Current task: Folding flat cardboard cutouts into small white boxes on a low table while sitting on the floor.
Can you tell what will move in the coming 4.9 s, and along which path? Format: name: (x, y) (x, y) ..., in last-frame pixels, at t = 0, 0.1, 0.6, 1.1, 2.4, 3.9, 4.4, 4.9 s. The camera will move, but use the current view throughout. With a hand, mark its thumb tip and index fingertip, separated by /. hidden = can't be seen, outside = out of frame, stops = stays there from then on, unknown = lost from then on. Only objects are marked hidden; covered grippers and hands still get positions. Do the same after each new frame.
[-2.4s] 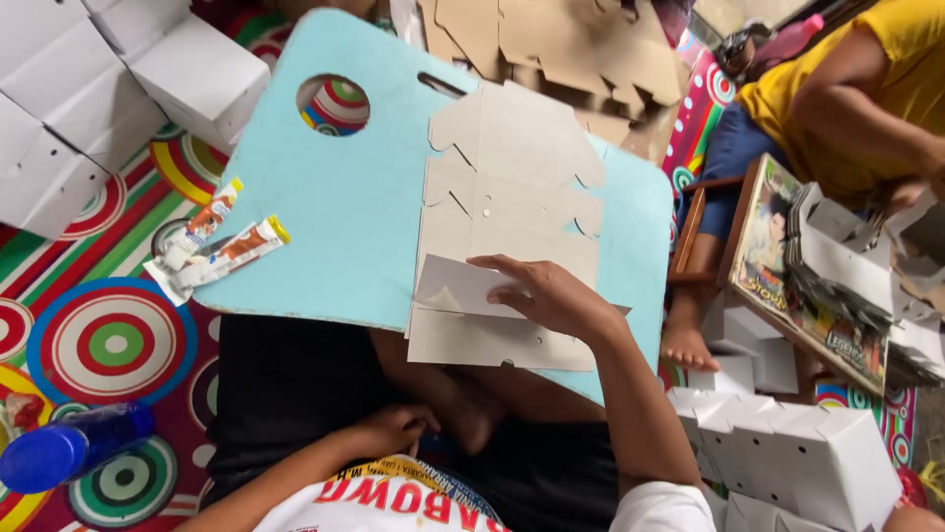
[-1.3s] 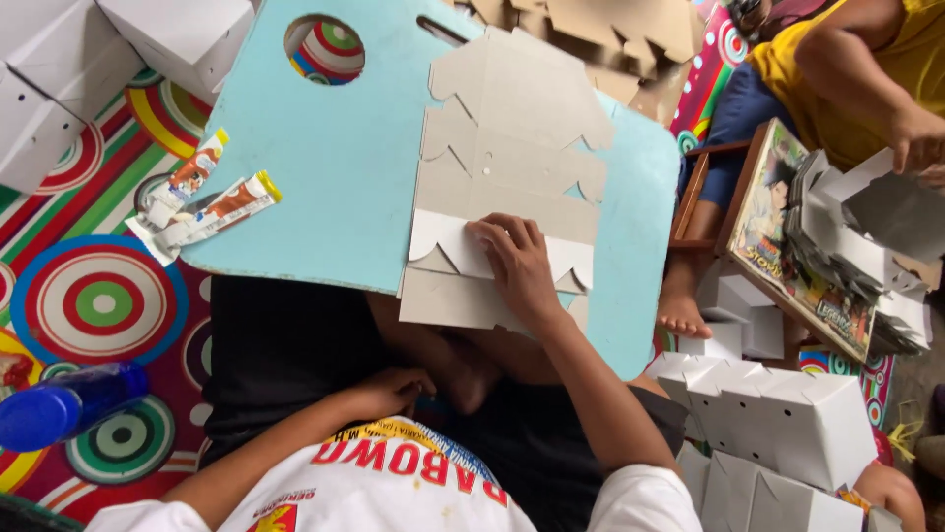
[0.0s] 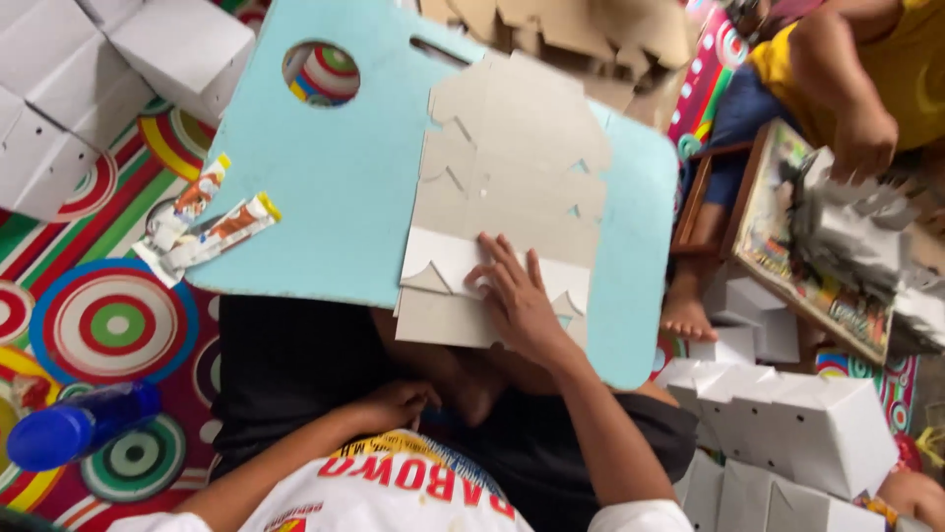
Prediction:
white die-cut cardboard box blank: (506, 192) (508, 192) (509, 194) (510, 200) (506, 205) (517, 234) (487, 216) (476, 217)
left hand: (423, 404)/(438, 407) (425, 399)/(440, 402) (425, 397)/(436, 406) (425, 397)/(436, 408) (421, 402)/(436, 407) (422, 398)/(408, 439) (421, 396)/(416, 418) (429, 404)/(404, 427)
right hand: (481, 292)/(471, 282) (480, 290)/(470, 279) (451, 332)/(463, 277) (486, 331)/(495, 289) (496, 320)/(507, 251) (571, 212)/(568, 199) (519, 179)/(512, 159) (501, 208)/(515, 168)

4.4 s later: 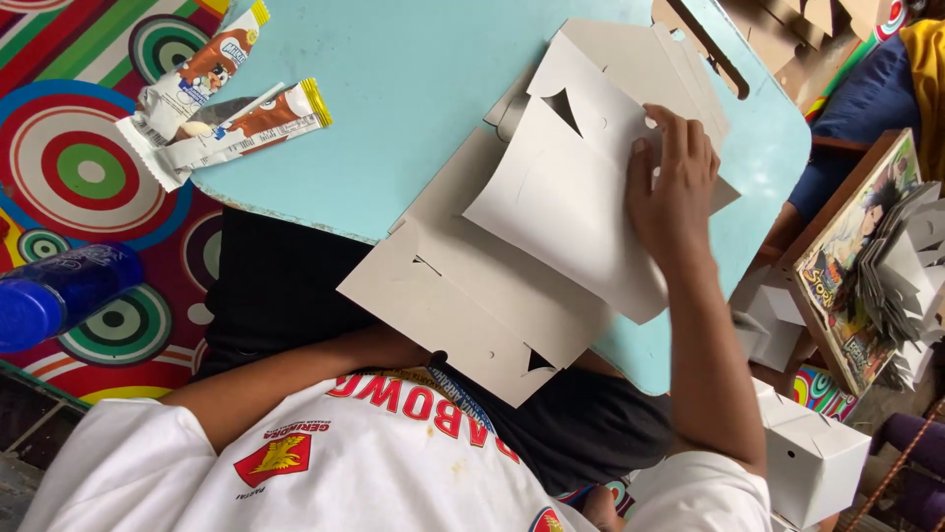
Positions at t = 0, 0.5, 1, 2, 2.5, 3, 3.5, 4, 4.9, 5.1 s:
white die-cut cardboard box blank: (583, 177) (584, 190) (575, 172) (586, 174) (578, 194) (574, 190) (573, 186) (694, 250) (567, 258) (539, 270)
left hand: (443, 354)/(431, 370) (449, 362)/(413, 370) (438, 352)/(408, 356) (442, 354)/(414, 353) (441, 360)/(430, 353) (435, 366)/(418, 374) (429, 353)/(408, 390) (425, 366)/(406, 373) (421, 368)/(408, 369) (420, 378)/(407, 375)
right hand: (645, 144)/(648, 115) (628, 195)/(657, 137) (519, 253)/(524, 189) (518, 229)/(545, 169) (647, 177)/(673, 133) (602, 202)/(653, 151) (623, 176)/(662, 141) (860, 282)/(843, 310) (791, 242)/(805, 224) (739, 283)/(732, 258)

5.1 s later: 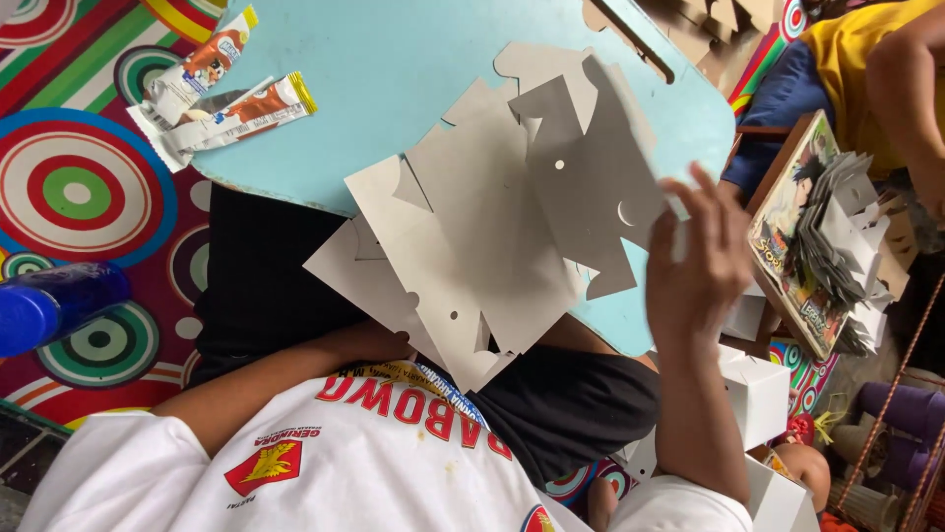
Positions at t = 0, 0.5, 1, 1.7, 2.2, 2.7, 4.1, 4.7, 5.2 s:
white die-cut cardboard box blank: (509, 222) (490, 223) (493, 218) (487, 219) (479, 221) (476, 228) (507, 205) (495, 207) (502, 218)
left hand: (411, 361)/(399, 364) (424, 349)/(395, 368) (426, 339)/(397, 351) (423, 350)/(400, 350) (427, 347)/(401, 345) (421, 350)/(398, 346) (407, 346)/(386, 346) (376, 360)/(369, 366) (417, 356)/(391, 347)
right hand: (676, 206)/(666, 183) (532, 249)/(552, 205) (545, 208)/(556, 168) (607, 181)/(594, 150) (573, 176)/(565, 141) (538, 198)/(575, 138) (672, 125)/(666, 119) (635, 161)/(633, 122) (640, 181)/(669, 148)

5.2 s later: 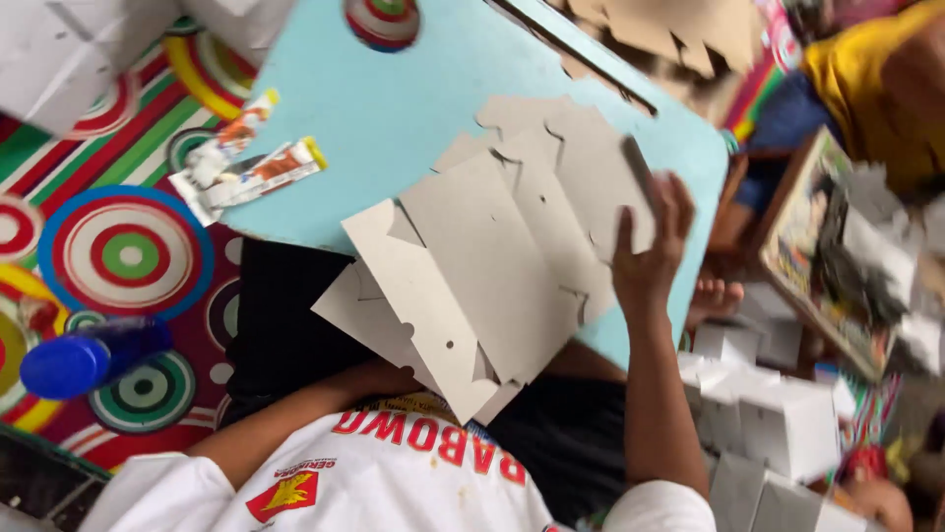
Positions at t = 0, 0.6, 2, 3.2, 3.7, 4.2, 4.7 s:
white die-cut cardboard box blank: (502, 251) (503, 246) (551, 213) (557, 231) (568, 223) (545, 216) (552, 212)
left hand: (433, 389)/(410, 382) (447, 392)/(419, 387) (433, 387)/(408, 392) (436, 392)/(407, 399) (431, 390)/(405, 401) (425, 377)/(399, 396) (415, 381)/(392, 394)
right hand: (631, 210)/(653, 177) (467, 392)/(428, 327) (492, 309)/(507, 247) (564, 336)/(535, 299) (589, 339)/(588, 284) (586, 301)/(573, 232) (578, 285)/(543, 257)

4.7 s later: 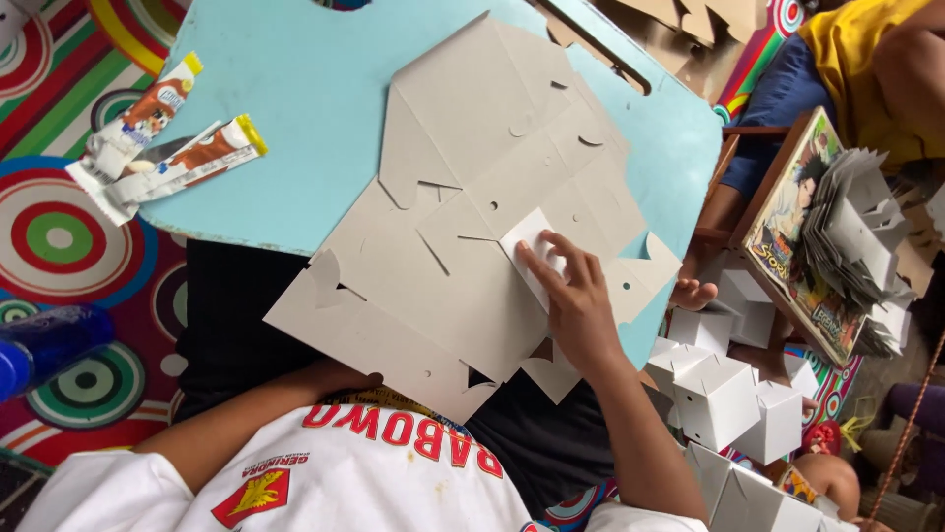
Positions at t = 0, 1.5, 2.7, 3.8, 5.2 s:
white die-cut cardboard box blank: (529, 199) (551, 220) (564, 188) (533, 254) (591, 204)
left hand: (384, 377)/(360, 388) (398, 365)/(405, 371) (434, 394)/(375, 364) (404, 402)/(348, 385) (359, 402)/(366, 380)
right hand: (555, 279)/(518, 250) (559, 383)/(581, 342) (555, 332)/(566, 310) (575, 375)/(570, 372) (570, 311)/(578, 304)

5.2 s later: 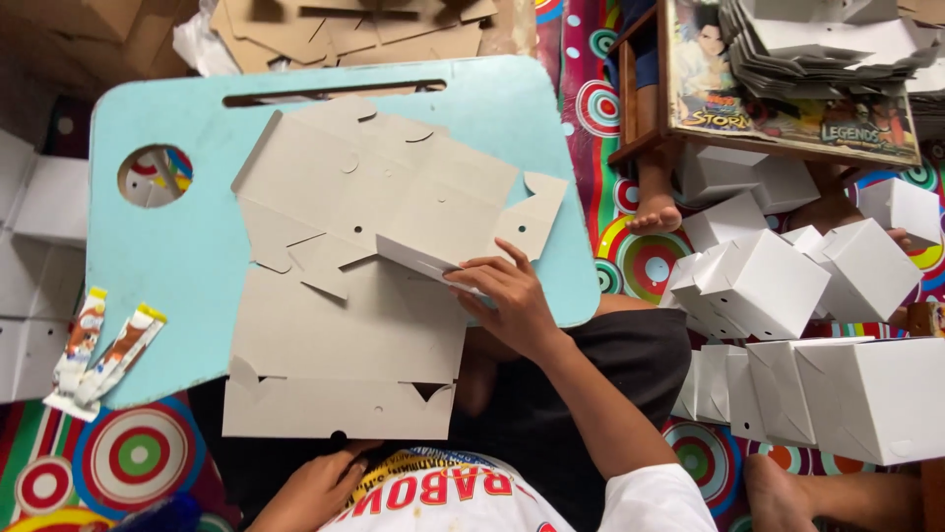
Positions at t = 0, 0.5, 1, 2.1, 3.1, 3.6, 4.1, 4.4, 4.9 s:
white die-cut cardboard box blank: (399, 199) (402, 192) (405, 189) (393, 189) (383, 218) (379, 223) (389, 241) (396, 207) (403, 199)
right hand: (456, 291)/(450, 281) (458, 292)/(455, 282) (461, 293)/(457, 281) (458, 298)/(452, 278) (469, 300)/(463, 293) (505, 292)/(501, 285) (537, 287)/(532, 282) (501, 299)/(497, 280) (517, 284)/(508, 278)

